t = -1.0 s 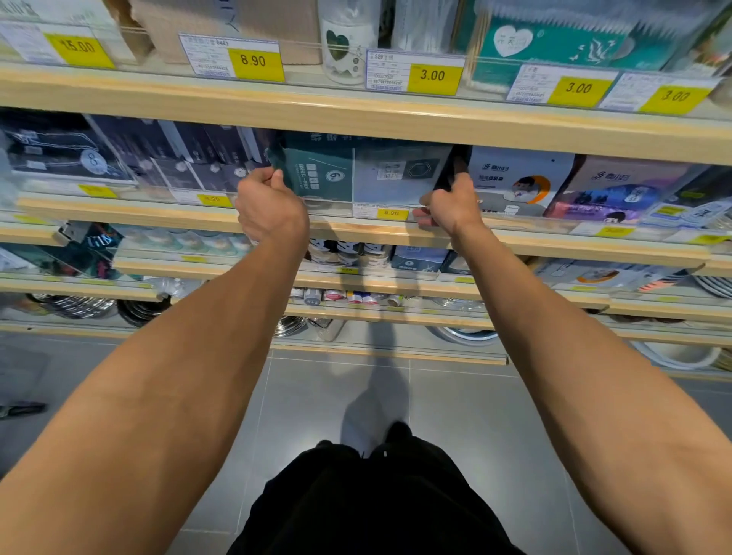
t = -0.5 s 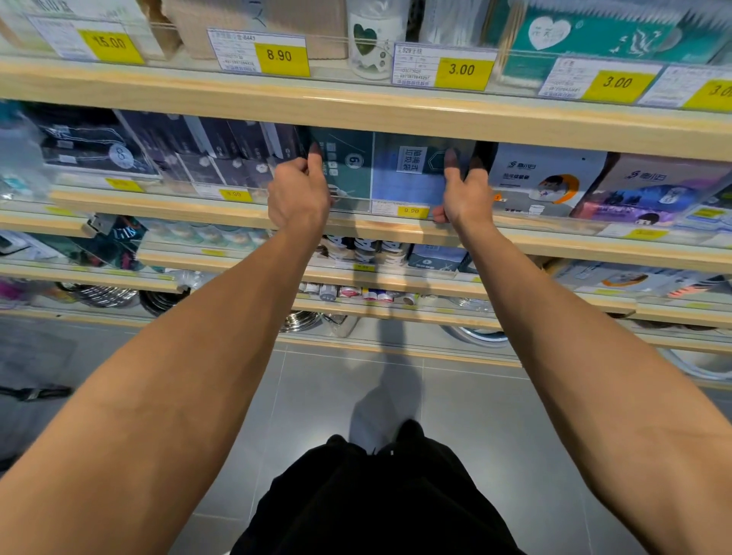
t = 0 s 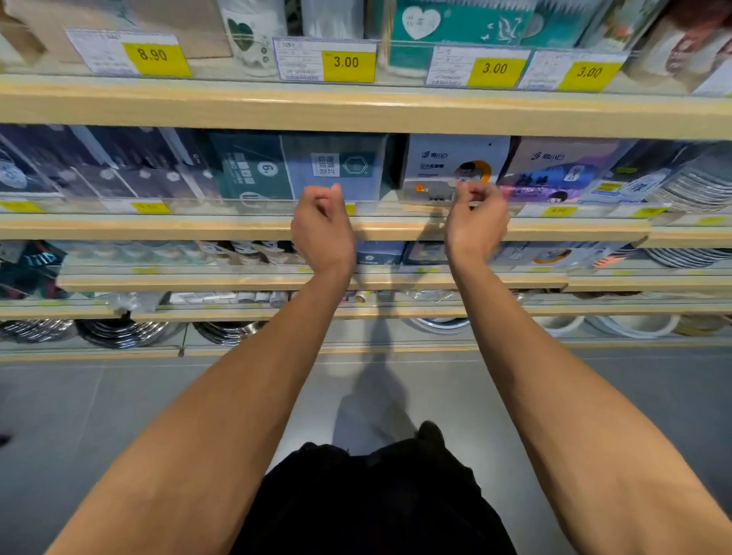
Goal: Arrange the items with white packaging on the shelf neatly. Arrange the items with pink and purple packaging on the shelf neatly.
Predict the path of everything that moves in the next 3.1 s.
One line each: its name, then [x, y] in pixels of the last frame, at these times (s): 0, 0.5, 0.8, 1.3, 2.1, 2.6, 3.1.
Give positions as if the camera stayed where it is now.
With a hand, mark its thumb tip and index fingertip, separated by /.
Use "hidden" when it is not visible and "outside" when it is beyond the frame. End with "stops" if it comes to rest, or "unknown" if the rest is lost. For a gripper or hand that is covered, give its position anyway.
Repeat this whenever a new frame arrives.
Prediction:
white package with orange cartoon: [454, 168] [456, 166] [436, 169] stops
left hand: [334, 186]/[338, 203] [432, 201]/[423, 185] [427, 202]/[411, 190] [530, 203]/[515, 184] [587, 207]/[578, 181] [607, 221]/[593, 187] [607, 217]/[602, 192]
right hand: [466, 184]/[464, 188] [499, 194]/[492, 182] [477, 205]/[468, 183] [590, 195]/[603, 182] [650, 206]/[664, 188] [667, 180]/[664, 178] [689, 175]/[663, 191]

